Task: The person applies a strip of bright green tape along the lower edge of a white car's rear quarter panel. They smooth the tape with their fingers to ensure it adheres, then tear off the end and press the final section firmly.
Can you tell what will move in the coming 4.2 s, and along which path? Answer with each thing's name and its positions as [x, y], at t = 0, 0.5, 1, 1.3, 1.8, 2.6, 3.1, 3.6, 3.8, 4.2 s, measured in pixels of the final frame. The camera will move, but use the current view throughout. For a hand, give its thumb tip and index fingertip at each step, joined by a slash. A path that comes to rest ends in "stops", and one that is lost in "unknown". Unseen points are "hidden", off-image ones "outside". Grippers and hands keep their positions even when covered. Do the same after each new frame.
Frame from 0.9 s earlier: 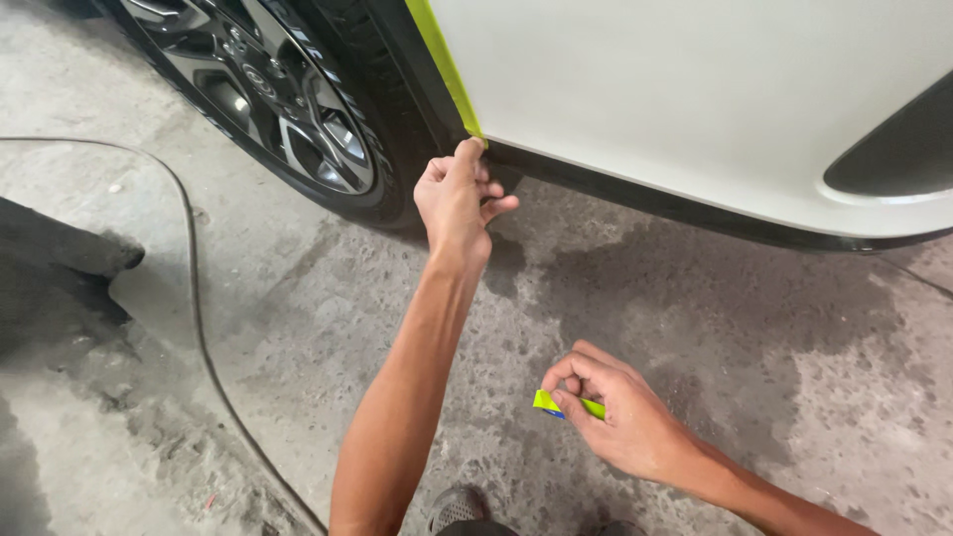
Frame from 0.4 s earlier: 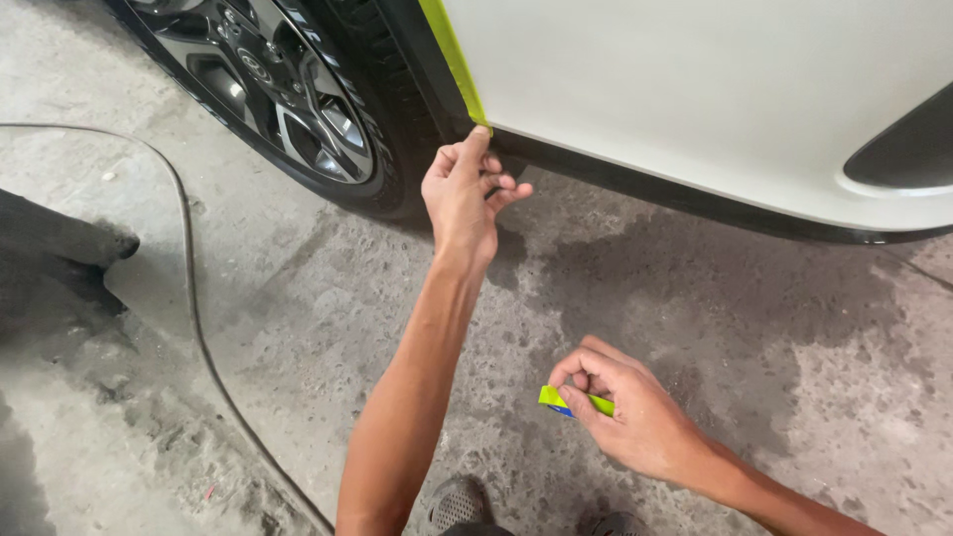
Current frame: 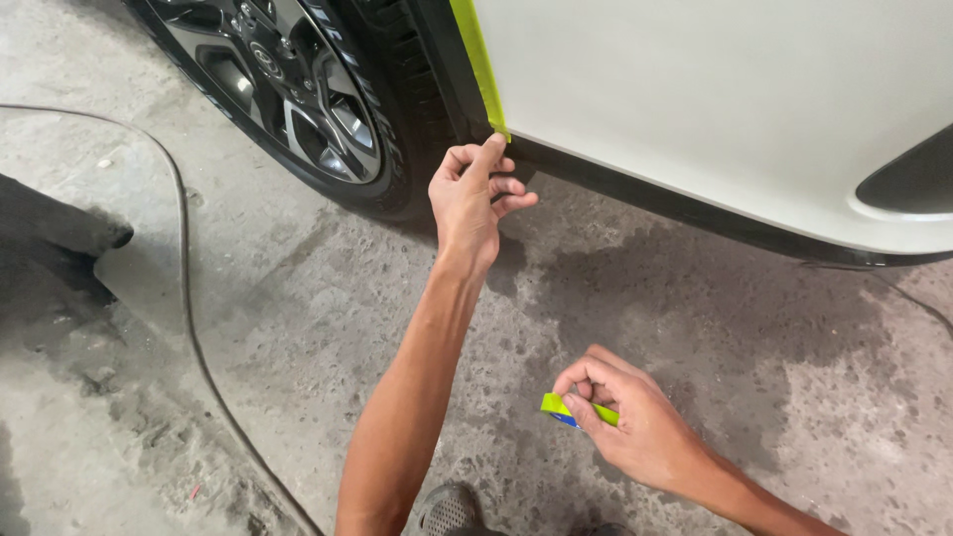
roll of bright green tape: [578, 411] [577, 409] [580, 407] [602, 375] [605, 366] [596, 350] [581, 373] [547, 375] [510, 386] [573, 373]
left hand: [502, 106]/[492, 135] [498, 103]/[487, 132] [520, 122]/[497, 148] [592, 310]/[588, 311] [576, 346]/[576, 341] [568, 339]/[562, 330] [560, 356]/[553, 351] [529, 363]/[523, 358] [510, 363]/[504, 360] [561, 368]/[557, 360]
right hand: [567, 401]/[565, 397] [564, 398]/[562, 396] [570, 393]/[568, 389] [593, 352]/[597, 348] [589, 347]/[593, 344] [590, 364]/[591, 359] [589, 250]/[558, 206] [767, 296]/[750, 270] [937, 340]/outside outside

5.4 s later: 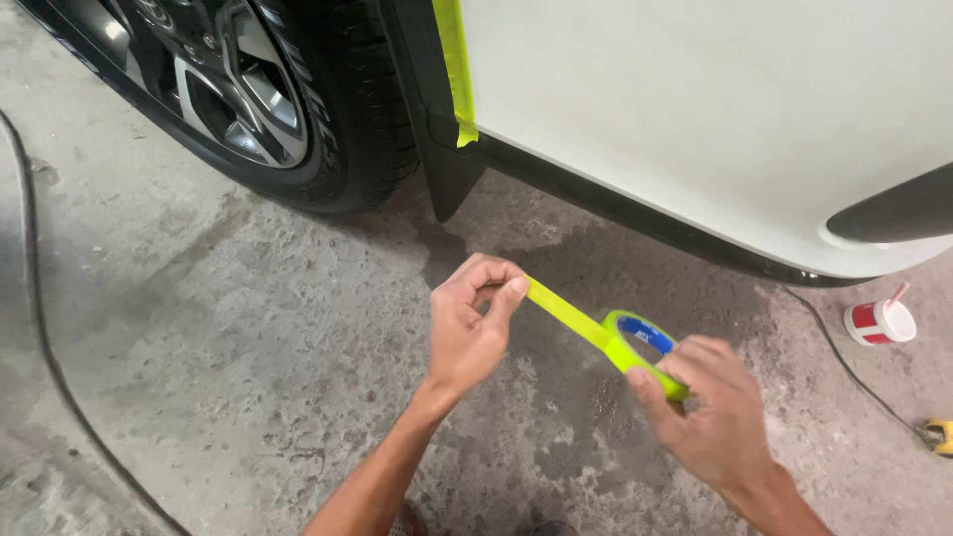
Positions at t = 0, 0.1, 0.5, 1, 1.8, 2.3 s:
roll of bright green tape: [646, 353] [652, 374] [634, 394] [603, 416] [587, 413] [596, 416]
left hand: [515, 274]/[521, 276] [476, 252]/[489, 245] [600, 215]/[544, 126] [599, 220]/[556, 140] [696, 323]/[794, 278] [645, 216]/[569, 122]
right hand: [633, 373]/[652, 381] [633, 379]/[653, 393] [605, 388]/[623, 401] [579, 419]/[611, 433] [551, 422]/[556, 401] [584, 437]/[600, 434]

